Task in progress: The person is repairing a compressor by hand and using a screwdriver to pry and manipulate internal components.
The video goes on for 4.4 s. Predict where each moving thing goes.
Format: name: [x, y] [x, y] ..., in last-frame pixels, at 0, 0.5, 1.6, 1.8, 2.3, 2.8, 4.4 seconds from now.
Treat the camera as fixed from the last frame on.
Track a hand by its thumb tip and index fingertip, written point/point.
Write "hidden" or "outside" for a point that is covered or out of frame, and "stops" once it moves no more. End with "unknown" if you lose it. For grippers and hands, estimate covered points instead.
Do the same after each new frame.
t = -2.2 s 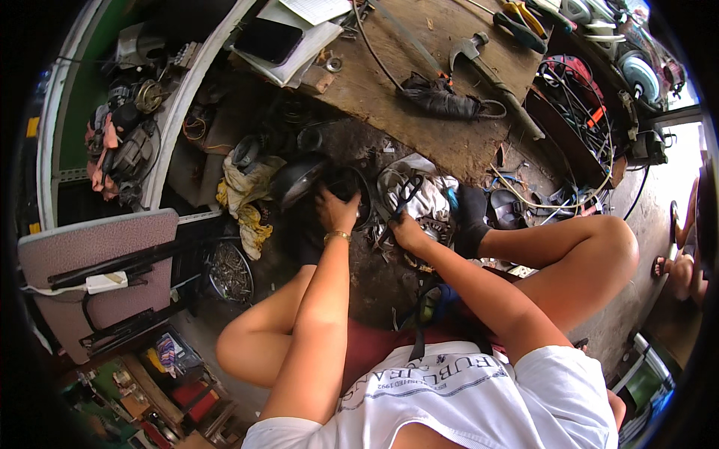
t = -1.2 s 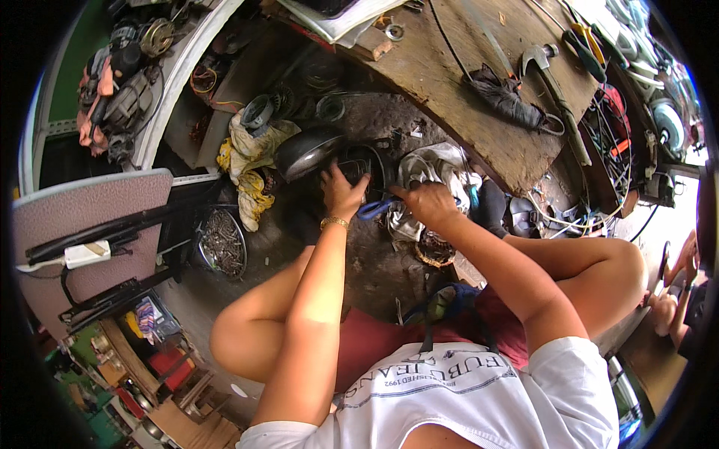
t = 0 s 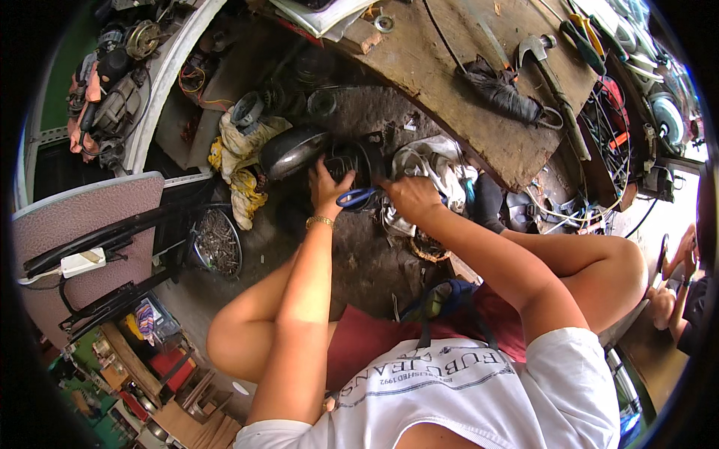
blue-handled scissors: [375, 192] [373, 197] [370, 203] [372, 198] [371, 201] [369, 205] [418, 222]
left hand: [352, 174]/[322, 154] [353, 174]/[322, 155] [354, 175]/[322, 155] [356, 174]/[324, 155] [354, 174]/[323, 154] [352, 175]/[322, 155] [369, 167]/[330, 150]
right hand: [397, 191]/[376, 178] [396, 196]/[375, 183] [394, 201]/[377, 189] [397, 195]/[378, 183] [395, 201]/[373, 186] [394, 205]/[372, 189] [689, 232]/[694, 213]

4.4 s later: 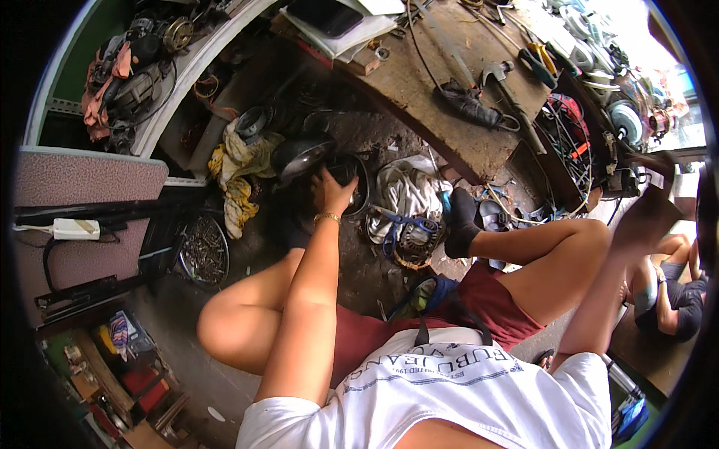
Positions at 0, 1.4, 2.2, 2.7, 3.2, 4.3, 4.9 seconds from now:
black compressor with open domed lid: [342, 185] [351, 193] [342, 211] [370, 157] [418, 77] [434, 48] [434, 48]
blue-handled scissors: [401, 222] [401, 222] [401, 222] [401, 222] [401, 222] [414, 231] [465, 182]
left hand: [362, 178]/[327, 162] [322, 209]/[339, 204] [314, 216]/[332, 206] [309, 159]/[343, 148] [377, 56]/[409, 60] [266, 73]/[277, 69] [383, 11]/outside
right hand: [644, 180]/[646, 166] [378, 140]/[363, 146] [361, 166]/[347, 172] [437, 84]/[389, 90] [486, 45]/[449, 41] [388, 235]/[384, 229] [401, 231]/[392, 220]

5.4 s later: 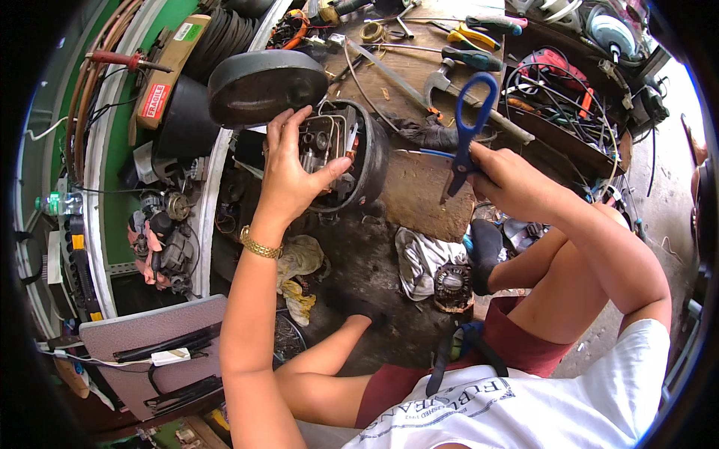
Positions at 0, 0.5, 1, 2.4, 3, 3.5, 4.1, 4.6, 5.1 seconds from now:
blue-handled scissors: [466, 140] [398, 156] [372, 152] [651, 82] [591, 66] [621, 34] hidden [636, 80] [604, 92]
left hand: [342, 166]/[310, 115] [335, 162]/[316, 116] [335, 161]/[317, 118] [339, 153]/[317, 113] [251, 273]/[236, 251] [180, 342]/[171, 327] [190, 365]/[179, 355] [228, 340]/[213, 326] [248, 336]/[237, 320]
right hand: [467, 187]/[464, 173] [441, 171]/[428, 153] [420, 163]/[410, 149] unknown

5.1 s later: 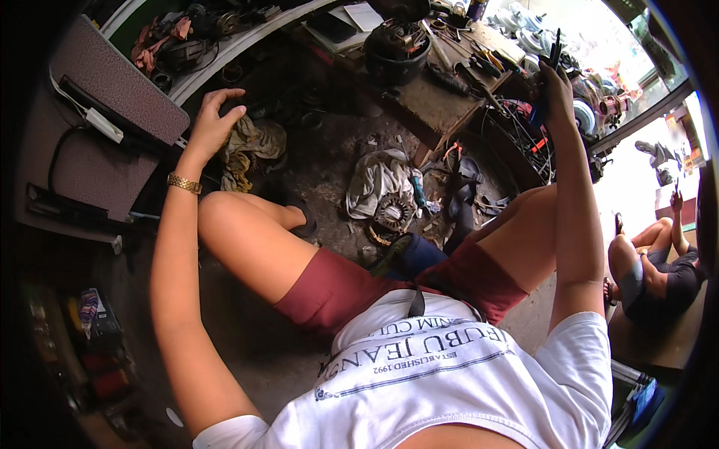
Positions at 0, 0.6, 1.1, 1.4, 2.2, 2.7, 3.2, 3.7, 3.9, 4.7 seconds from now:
blue-handled scissors: [552, 67] [530, 65] [543, 84] [535, 100] [478, 73] stops
round motor stator with copper windings: [389, 220] [389, 220] [389, 220] [389, 220] [393, 220] [392, 241] [328, 191] [337, 156] stops
dirty white cloth: [376, 181] [376, 181] [376, 181] [376, 181] [376, 181] [376, 181] [364, 196] [374, 161] stops
left hand: [242, 108]/[241, 93] [319, 182]/[321, 170] [515, 375]/[522, 366] [486, 262]/[487, 258] [391, 228]/[397, 220] [381, 247]/[389, 241] [314, 195]/[322, 193] [341, 149]/[339, 140] [342, 111]/[342, 100] [337, 60]/[336, 48]
right hand: [541, 64]/[540, 68] [523, 56]/[521, 64] [538, 75]/[532, 79] [534, 80]/[529, 82] [422, 207]/[417, 204] [384, 286]/[383, 287] [393, 225]/[401, 233] [433, 129]/[420, 122] [481, 76]/[473, 73] [477, 79]/[485, 73]

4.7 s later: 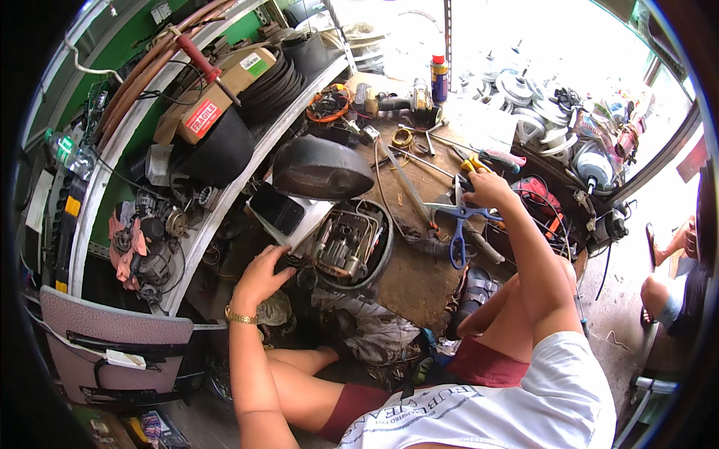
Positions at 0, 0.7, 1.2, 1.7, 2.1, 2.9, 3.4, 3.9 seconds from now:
blue-handled scissors: [462, 214] [462, 214] [462, 214] [462, 214] [463, 220] [445, 185] [431, 188] [431, 188]
left hand: [294, 271]/[288, 248] [302, 278]/[294, 253] [303, 287]/[295, 261] [305, 290]/[297, 261] [299, 290]/[291, 259] [296, 293]/[287, 263] [360, 295]/[320, 254] [374, 290]/[335, 256]
right hand: [466, 198]/[474, 180] [598, 128]/[638, 130] [615, 131]/[672, 159] [566, 127]/[624, 124] [456, 253]/[447, 199] [468, 192]/[455, 165] [439, 252]/[424, 193] [421, 220]/[405, 192]

